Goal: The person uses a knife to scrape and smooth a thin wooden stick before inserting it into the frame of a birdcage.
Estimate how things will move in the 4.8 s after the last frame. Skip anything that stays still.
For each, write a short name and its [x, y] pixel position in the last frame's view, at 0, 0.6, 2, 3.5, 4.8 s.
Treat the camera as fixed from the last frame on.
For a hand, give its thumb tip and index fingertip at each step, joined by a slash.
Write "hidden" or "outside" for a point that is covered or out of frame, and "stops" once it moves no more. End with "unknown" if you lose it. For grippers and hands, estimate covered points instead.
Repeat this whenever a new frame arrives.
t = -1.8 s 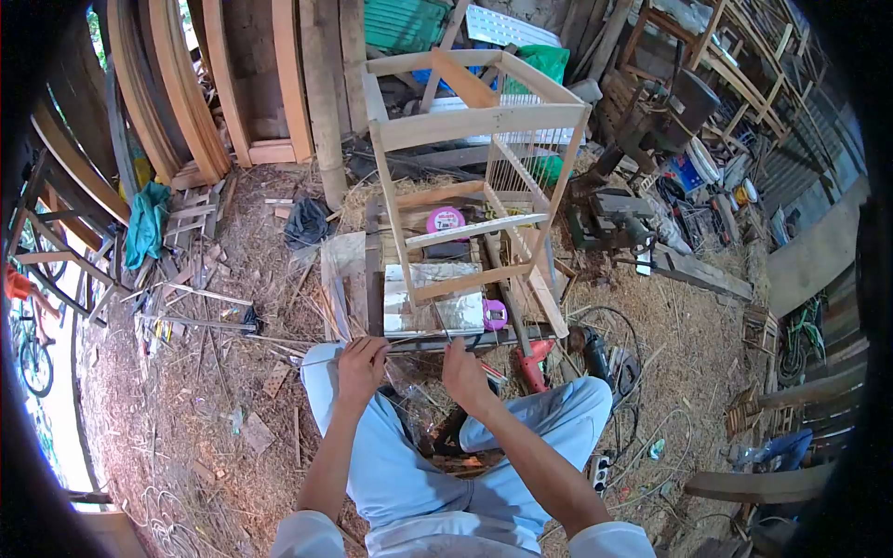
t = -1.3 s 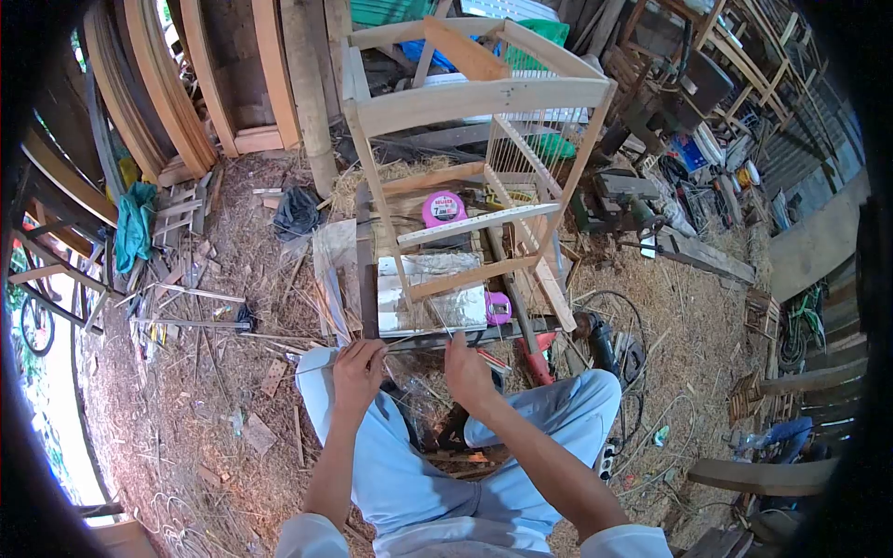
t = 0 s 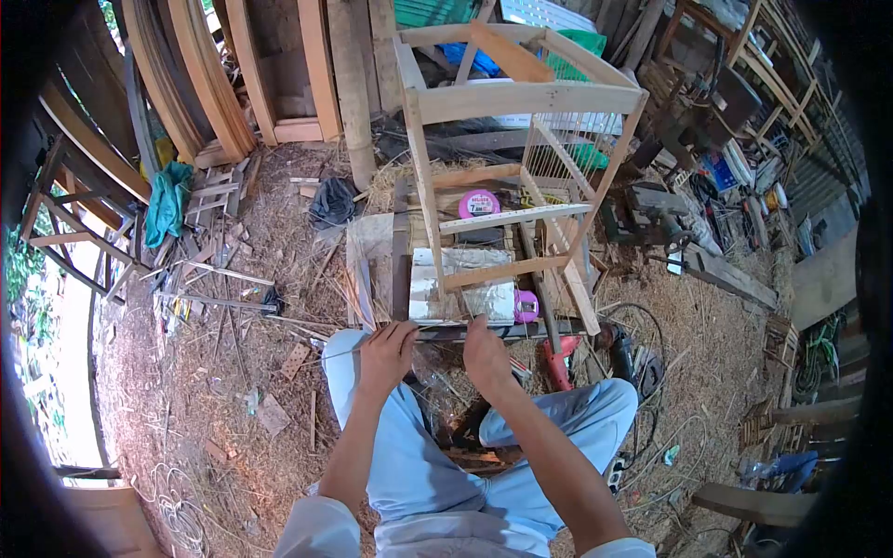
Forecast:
knife with dark handle: [470, 315] [477, 336] [579, 424] [504, 461] [502, 454]
thin wooden stick: [396, 335] [396, 341] [469, 480] [474, 473] [475, 465]
left hand: [412, 332]/[414, 327] [409, 338]/[412, 334] [478, 460]/[490, 453] [493, 464]/[494, 468] [488, 450]/[488, 443]
right hand: [470, 326]/[482, 321] [473, 344]/[483, 346] [584, 419]/[565, 406] [517, 467]/[519, 460] [519, 452]/[518, 450]

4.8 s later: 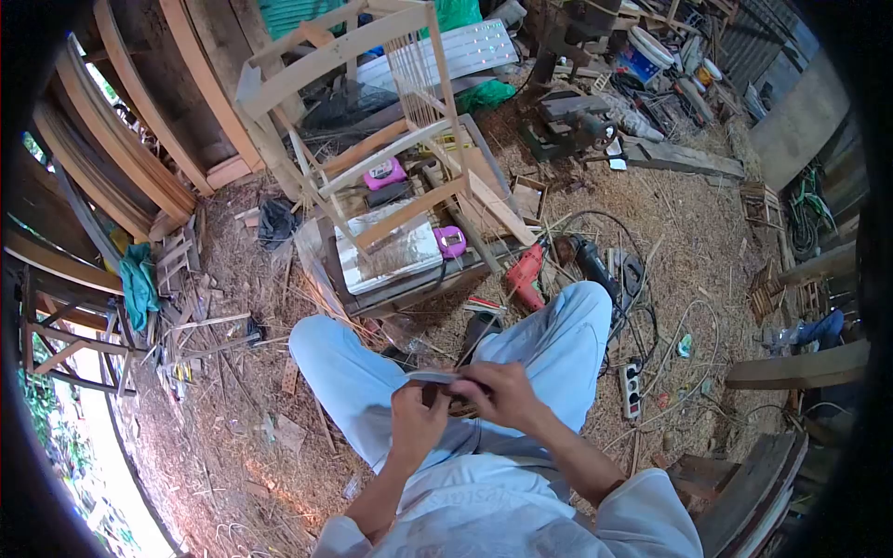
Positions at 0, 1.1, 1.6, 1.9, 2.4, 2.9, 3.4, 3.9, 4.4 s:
knife with dark handle: [453, 379] [536, 309] [474, 383] [465, 386] [595, 287] [458, 363] [489, 365] [465, 388] [477, 387]
thin wooden stick: [435, 399] [430, 414] [439, 398] [442, 405] [375, 420] [424, 380] [435, 402] stops
left hand: [443, 381]/[441, 374] [433, 409]/[436, 406] [453, 390]/[450, 383] [453, 406]/[454, 399] [378, 410]/[382, 404] [423, 376]/[423, 363] [434, 397]/[437, 392] [435, 389]/[435, 381] [436, 397]/[438, 391]
right hand: [470, 374]/[470, 371] [524, 311]/[523, 313] [468, 373]/[446, 374] [473, 390]/[463, 393] [594, 264]/[575, 272] [451, 348]/[426, 341] [471, 359]/[459, 364] [461, 369]/[440, 364] [459, 364]/[454, 372]

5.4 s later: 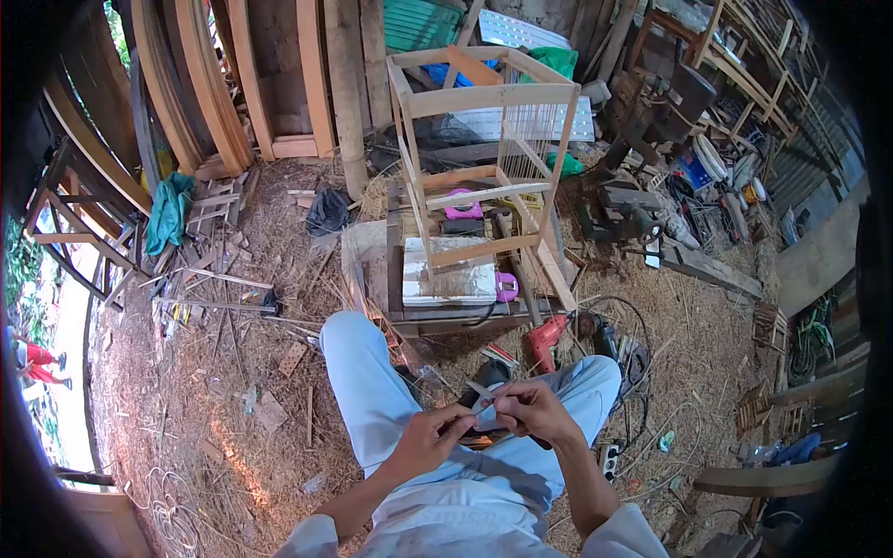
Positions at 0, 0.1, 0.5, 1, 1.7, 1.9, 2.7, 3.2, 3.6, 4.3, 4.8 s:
knife with dark handle: [502, 407] [541, 404] [528, 406] [527, 409] [510, 400] [519, 401] [534, 389] [573, 339] [493, 349] [391, 369] [425, 371]
thin wooden stick: [467, 416] [460, 421] [460, 405] [464, 411] [465, 399] [459, 411] [435, 418] [365, 340] [379, 344] [377, 289] [402, 292]
left hand: [472, 419]/[473, 415] [466, 422]/[466, 420] [462, 400]/[461, 394] [454, 415]/[455, 411] [467, 401]/[466, 396] [458, 414]/[457, 409] [433, 420]/[432, 416] [363, 337]/[372, 341] [377, 330]/[383, 330] [383, 321]/[380, 329] [423, 342]/[417, 342]
right hand: [497, 397]/[489, 402] [523, 377]/[515, 381] [523, 379]/[505, 374] [509, 378]/[505, 384] [506, 366]/[486, 364] [509, 379]/[499, 387] [522, 370]/[520, 379] [564, 319]/[558, 321] [495, 314]/[470, 331] [533, 320]/[506, 310] [563, 388]/[544, 385]

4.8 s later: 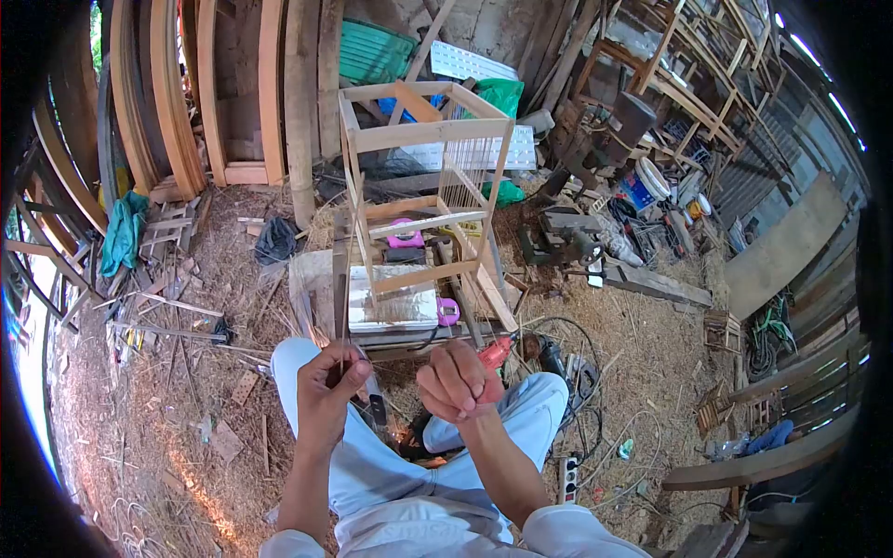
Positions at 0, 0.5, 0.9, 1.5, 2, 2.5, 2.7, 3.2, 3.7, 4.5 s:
knife with dark handle: [371, 388] [382, 392] [397, 390] [453, 339] [465, 301] [447, 313] [441, 314] [423, 328] [405, 324] [436, 312]
thin wooden stick: [346, 314] [364, 300] [376, 309] [397, 326] [410, 346] [390, 342] [388, 338] [391, 336] [397, 336] [403, 336]
left hand: [367, 360]/[362, 361] [380, 367]/[373, 364] [393, 354]/[389, 348] [385, 327]/[394, 322] [394, 349]/[399, 339] [384, 347]/[381, 338] [387, 341]/[386, 334] [383, 343]/[381, 333] [387, 338]/[387, 332] [391, 353]/[395, 345]
right hand: [497, 394]/[481, 393] [514, 402]/[489, 398] [480, 352]/[466, 366] [453, 339]/[428, 330] [468, 314]/[463, 307] [443, 326]/[442, 323] [448, 327]/[444, 325] [434, 328]/[435, 324] [414, 337]/[414, 331] [438, 330]/[435, 328]

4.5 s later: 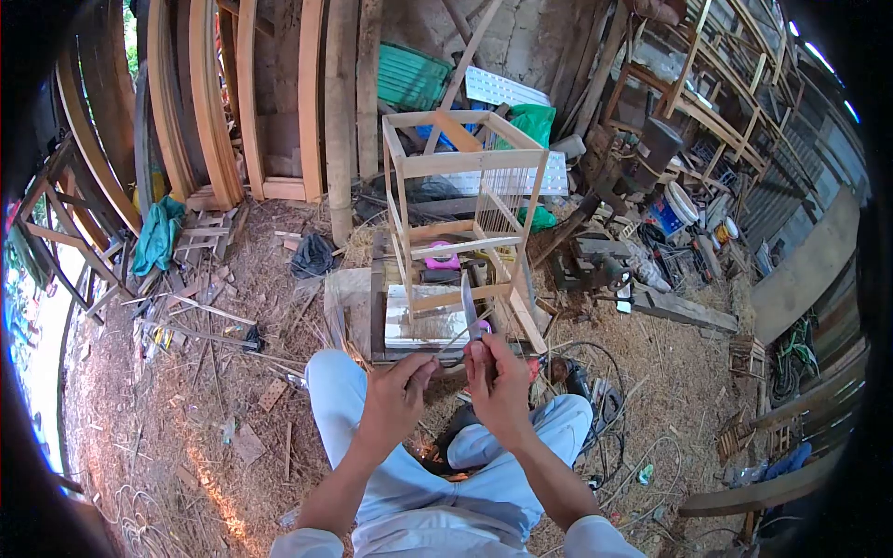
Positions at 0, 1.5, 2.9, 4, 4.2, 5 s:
knife with dark handle: [473, 329] [474, 338] [617, 373] [577, 310] [597, 298] [576, 300]
thin wooden stick: [441, 350] [435, 365] [569, 361] [482, 354] [495, 345] [488, 344]
left hand: [429, 365]/[433, 358] [422, 370]/[422, 364] [559, 369]/[560, 355] [446, 384]/[448, 387] [431, 376]/[438, 378] [450, 371]/[459, 371]
right hand: [474, 345]/[471, 344] [474, 350]/[470, 355] [590, 380]/[591, 391] [540, 305]/[530, 303] [567, 294]/[562, 295] [541, 288]/[531, 290]

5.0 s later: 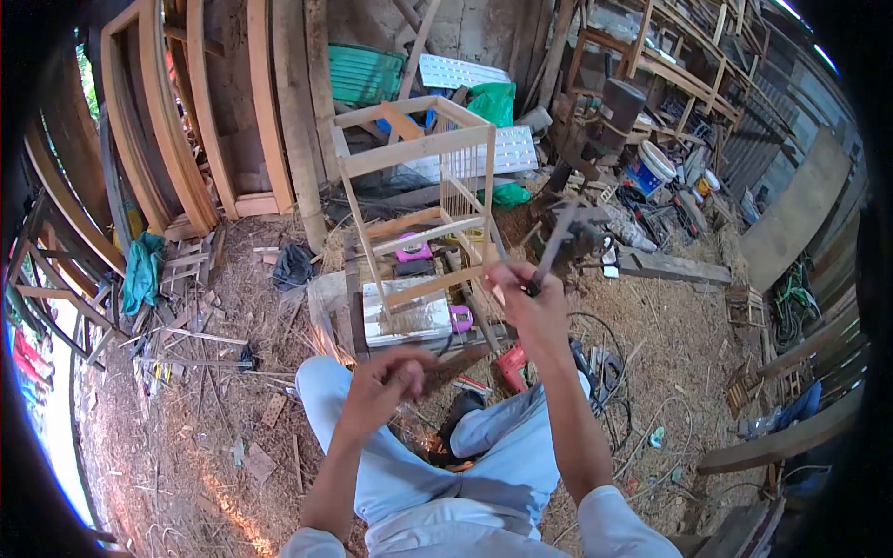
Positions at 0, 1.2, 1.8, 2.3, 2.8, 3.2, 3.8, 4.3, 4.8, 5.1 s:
knife with dark handle: [540, 275] [518, 395] [536, 383] [536, 362] [470, 419] [474, 432] [475, 419] [482, 423] [465, 420] [478, 414]
thin wooden stick: [453, 332] hidden [500, 396] [475, 397] [455, 425] [452, 445] [452, 429] stops
left hand: [420, 364]/[430, 363] [463, 398]/[458, 396] [487, 399]/[488, 399] [460, 417]/[464, 416] [453, 421]/[458, 416] [458, 443]/[469, 430] [451, 417]/[455, 417] [466, 433]/[466, 433] [453, 414]/[457, 414] [455, 432]/[458, 435]
right hand: [501, 268]/[492, 271] [519, 375]/[516, 371] [541, 353]/[533, 356] [502, 352]/[505, 354] [475, 418]/[474, 414] [475, 436]/[487, 425] [475, 423]/[485, 420] [483, 425]/[497, 420] [472, 419]/[457, 405] [487, 418]/[475, 413]

